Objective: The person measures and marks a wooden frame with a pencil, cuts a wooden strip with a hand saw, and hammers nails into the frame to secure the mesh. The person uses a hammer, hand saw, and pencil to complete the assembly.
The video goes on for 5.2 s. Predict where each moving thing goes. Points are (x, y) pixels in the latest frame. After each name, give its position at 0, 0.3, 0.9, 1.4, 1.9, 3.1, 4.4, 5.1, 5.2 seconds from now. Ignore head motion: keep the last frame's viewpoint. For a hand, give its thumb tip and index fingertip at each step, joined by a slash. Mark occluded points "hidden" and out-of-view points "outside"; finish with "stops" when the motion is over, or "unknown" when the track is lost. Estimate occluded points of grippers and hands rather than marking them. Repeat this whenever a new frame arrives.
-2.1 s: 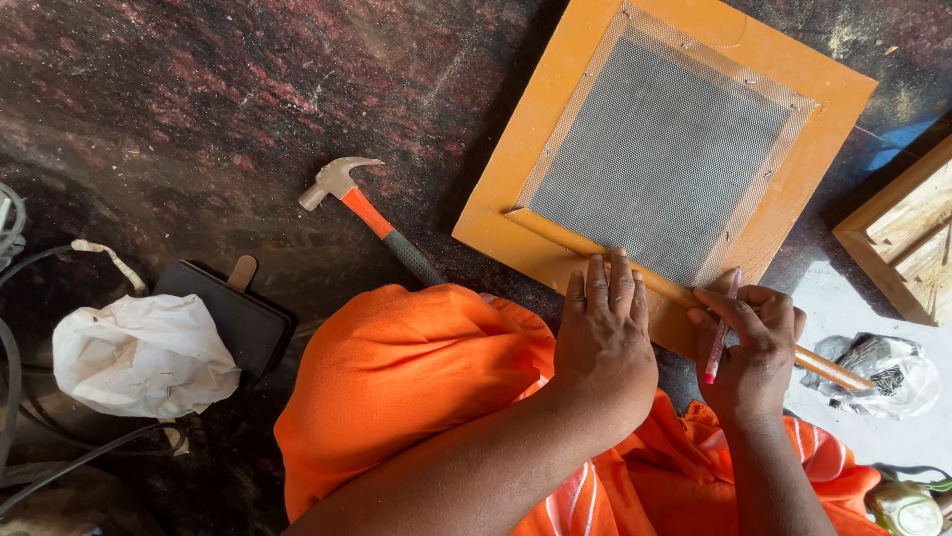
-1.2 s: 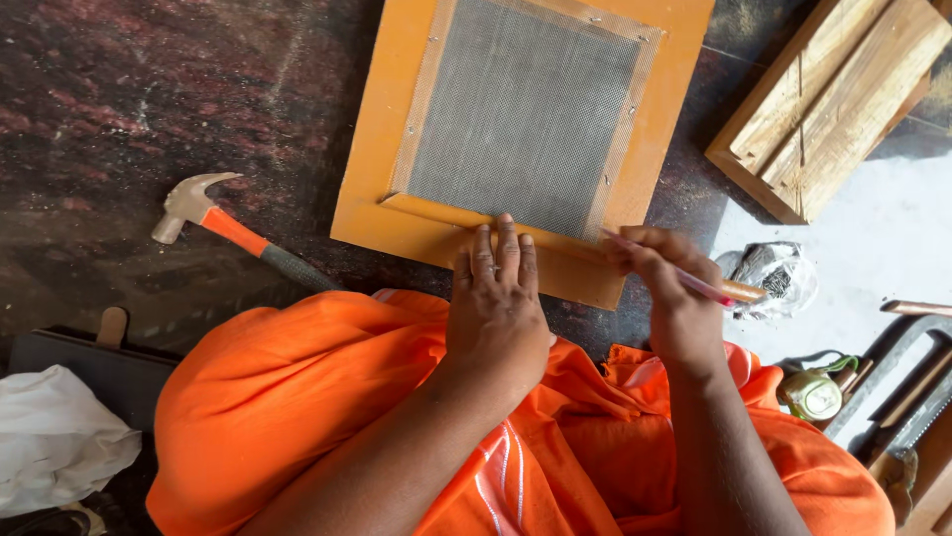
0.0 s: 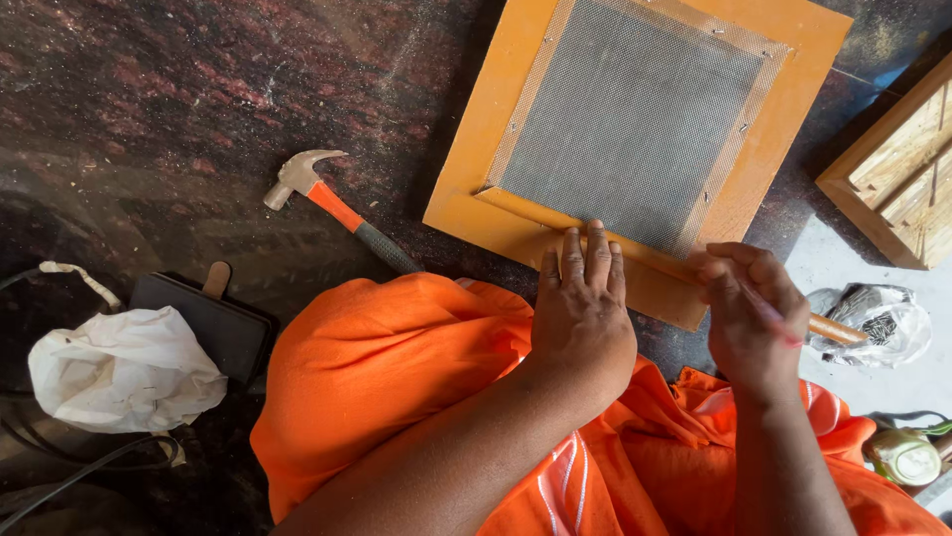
red pen: (756, 302) (703, 298) (687, 304) (692, 299) (700, 302) (768, 260) (705, 351) outside outside
long orange wooden trim strip: (663, 264) (654, 261) (646, 256) (650, 258) (647, 255) (662, 256) (682, 251) (776, 400) (785, 476)
left hand: (613, 313)/(605, 238) (617, 314)/(606, 241) (622, 327)/(604, 246) (623, 320)/(603, 246) (618, 306)/(609, 240) (627, 335)/(618, 231) (622, 214)/(625, 209) (736, 383)/(720, 366) (744, 444)/(732, 409)
right hand: (710, 261)/(712, 251) (674, 280)/(681, 256) (674, 272)/(682, 264) (678, 276)/(685, 260) (679, 273)/(686, 252) (708, 254)/(701, 256) (682, 325)/(730, 306) outside/(878, 485) outside

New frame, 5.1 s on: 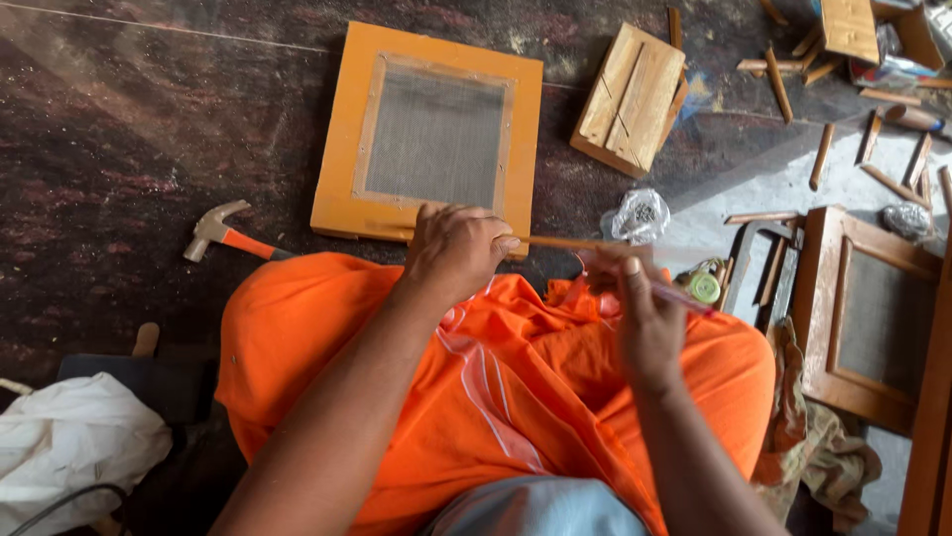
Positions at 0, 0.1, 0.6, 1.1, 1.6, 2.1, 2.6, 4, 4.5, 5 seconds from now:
orange wooden frame with mesh: (433, 137) (433, 137) (433, 137) (433, 137) (433, 137) (433, 137) (433, 137) (433, 137) (386, 130) (330, 123)
red pen: (657, 289) (667, 291) (649, 349) (657, 361) (655, 350) (656, 326) (652, 327) (663, 311) (473, 252) (552, 187)
long orange wooden trim strip: (538, 241) (547, 263) (565, 307) (571, 315) (565, 313) (561, 303) (559, 304) (425, 154) (415, 116) (424, 108)
left hand: (514, 241)/(505, 240) (523, 261)/(513, 250) (516, 306)/(502, 300) (525, 314)/(510, 304) (518, 315)/(509, 299) (518, 311)/(517, 279) (516, 313)/(516, 283) (401, 178)/(391, 160) (375, 156)/(361, 144) (377, 158)/(363, 148)
right hand: (633, 261)/(599, 253) (635, 271)/(611, 260) (593, 327)/(591, 314) (600, 336)/(598, 323) (601, 334)/(595, 323) (597, 318)/(591, 309) (596, 321)/(588, 310) (623, 274)/(615, 253) (454, 238)/(467, 228) (560, 183)/(562, 163)

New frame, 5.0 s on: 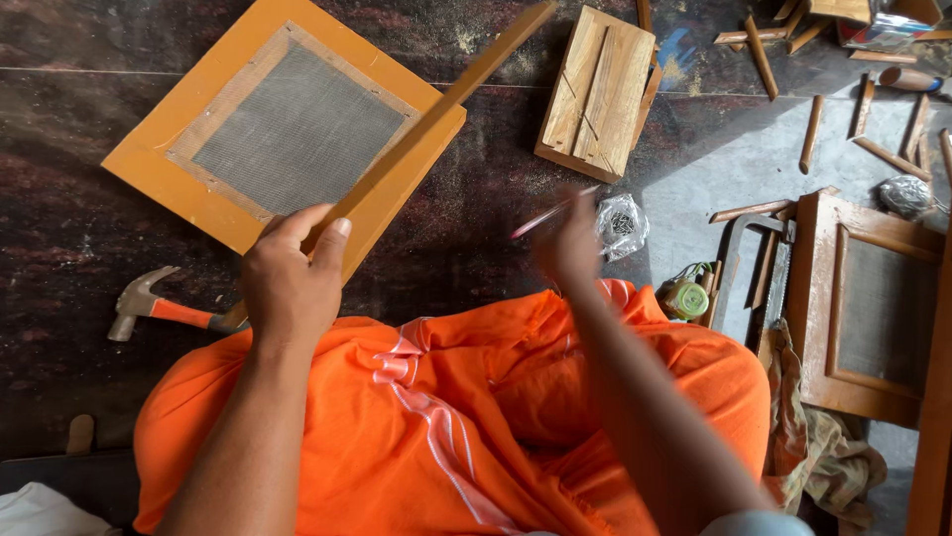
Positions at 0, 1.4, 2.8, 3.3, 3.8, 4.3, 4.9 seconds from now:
red pen: (547, 216) (665, 277) (603, 268) (605, 252) (591, 272) stops
long orange wooden trim strip: (390, 161) (489, 233) (545, 213) (567, 206) (552, 208) (550, 216) (548, 217)
metal hacksaw: (748, 290) (748, 290) (748, 290) (748, 290) (748, 290) (748, 290) (786, 324)
left hand: (338, 226)/(324, 211) (460, 262)/(445, 253) (524, 249)/(491, 245) (541, 255)/(543, 227) (539, 234)/(540, 209) (541, 240)/(537, 215) (535, 248)/(538, 220)
right hand: (556, 212)/(558, 189) (632, 279)/(618, 287) (590, 303)/(600, 311) (614, 275)/(633, 266) (823, 368)/(825, 365) (765, 450)/(771, 436) (753, 451)/(764, 438)

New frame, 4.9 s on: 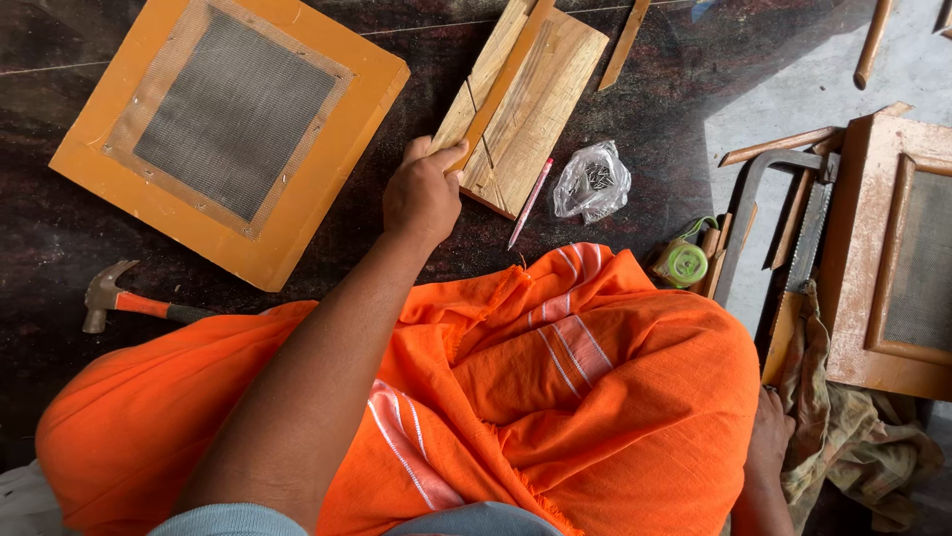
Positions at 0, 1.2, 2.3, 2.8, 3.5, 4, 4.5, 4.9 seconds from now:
long orange wooden trim strip: (469, 141) (469, 142) (469, 131) (470, 127) (471, 129) (472, 125) (472, 129) (472, 115)
wooden miter box: (521, 104) (528, 105) (538, 97) (539, 98) (542, 102) (546, 100) (555, 108) (557, 90)
metal hacksaw: (773, 265) (783, 257) (481, 127) (476, 125) (467, 123) (459, 105) (457, 93) (459, 77)
left hand: (454, 176)/(459, 145) (482, 197)/(463, 148) (474, 183)/(467, 135) (476, 184)/(467, 134) (468, 155)/(472, 131) (468, 158)/(472, 130) (467, 153)/(473, 120) (468, 150)/(471, 116)
right hand: (723, 401)/(739, 389) (765, 372)/(756, 370) (536, 204)/(516, 230) (522, 219)/(514, 238) (514, 221)/(508, 241) (513, 211)/(509, 232) (511, 191)/(502, 211) (516, 189)/(511, 210)

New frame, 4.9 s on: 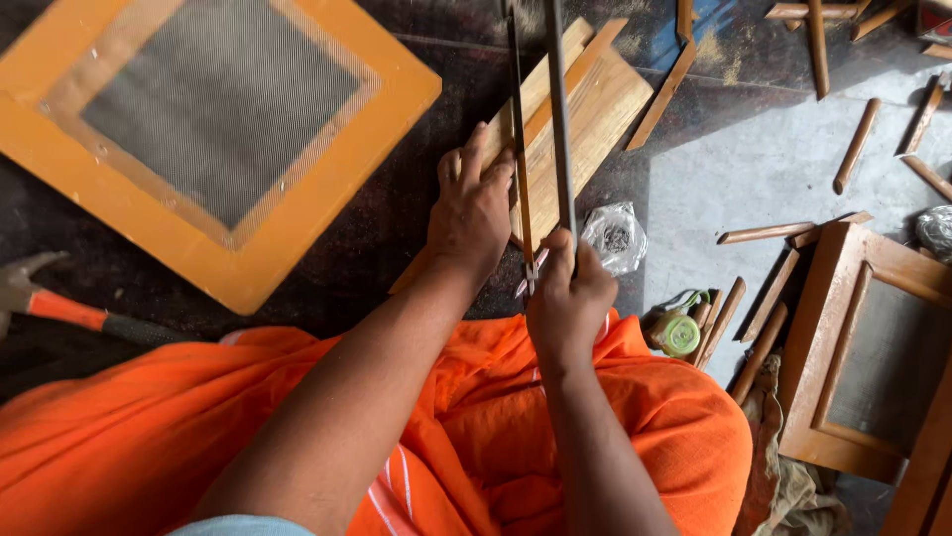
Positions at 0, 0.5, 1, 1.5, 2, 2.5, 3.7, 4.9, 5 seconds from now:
long orange wooden trim strip: (509, 153) (508, 160) (502, 153) (504, 150) (507, 154) (507, 137) (510, 143) (493, 127) (496, 128)
wooden miter box: (564, 130) (563, 135) (556, 130) (556, 126) (561, 129) (560, 111) (564, 114) (555, 88) (555, 91)
metal hacksaw: (540, 131) (537, 136) (532, 124) (536, 164) (547, 192) (542, 171) (541, 102) (536, 146) (538, 154)
left hand: (498, 189)/(506, 154) (497, 184)/(508, 151) (498, 183)/(508, 153) (497, 176)/(509, 151) (499, 167)/(509, 146) (494, 169)/(508, 143) (505, 163)/(453, 120) (504, 143)/(470, 111) (505, 136)/(462, 101)
right hand: (560, 249)/(545, 266) (556, 243)/(545, 258) (556, 246)/(547, 264) (560, 279)/(548, 288) (565, 301)/(555, 303) (565, 273)/(557, 289) (557, 237)/(549, 242) (562, 283)/(555, 293) (563, 273)/(553, 286)

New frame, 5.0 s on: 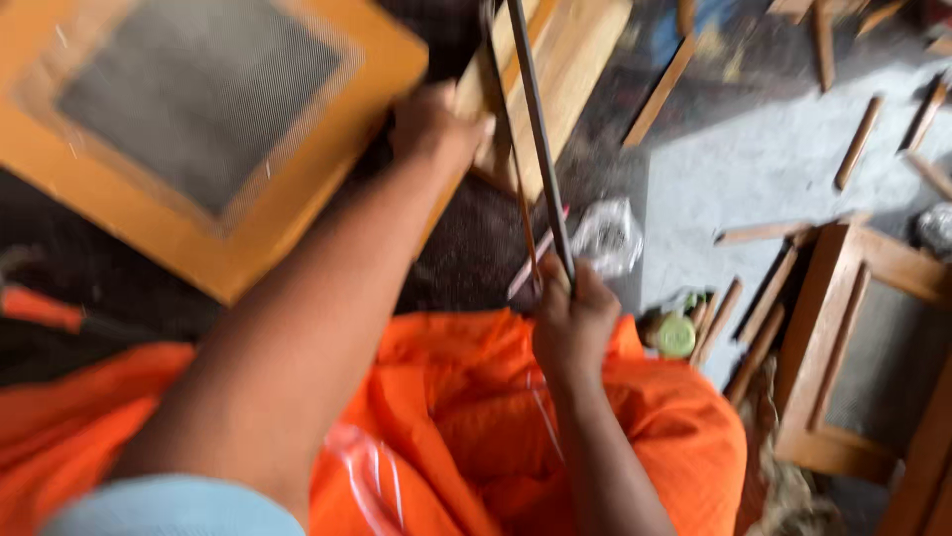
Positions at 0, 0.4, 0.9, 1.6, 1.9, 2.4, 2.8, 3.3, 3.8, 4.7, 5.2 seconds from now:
long orange wooden trim strip: (485, 116) (491, 119) (487, 117) (480, 116) (494, 126) (494, 127) (489, 132) (481, 126) (485, 134) (484, 131) (415, 192)
wooden miter box: (543, 77) (548, 95) (542, 94) (539, 90) (549, 102) (548, 102) (542, 106) (539, 97) (541, 107) (539, 113) (563, 122)
metal hacksaw: (525, 137) (530, 147) (515, 140) (532, 137) (531, 151) (526, 152) (533, 160) (520, 91) (521, 114) (514, 138) (796, 232)
left hand: (494, 124)/(450, 89) (487, 139)/(437, 109) (483, 136)/(446, 88) (485, 141)/(449, 95) (489, 136)/(458, 88) (484, 143)/(459, 98) (481, 143)/(457, 98) (476, 141)/(449, 94) (478, 145)/(452, 101) (472, 143)/(450, 104) (426, 119)/(449, 129)
right hand: (551, 258)/(542, 272) (550, 269)/(534, 289) (550, 276)/(546, 251) (567, 257)/(550, 260) (551, 277)/(533, 279) (541, 282)/(530, 298) (556, 273)/(539, 287) (537, 194)/(529, 212) (538, 208)/(530, 223) (531, 242)/(521, 265) (798, 334)/(757, 346)

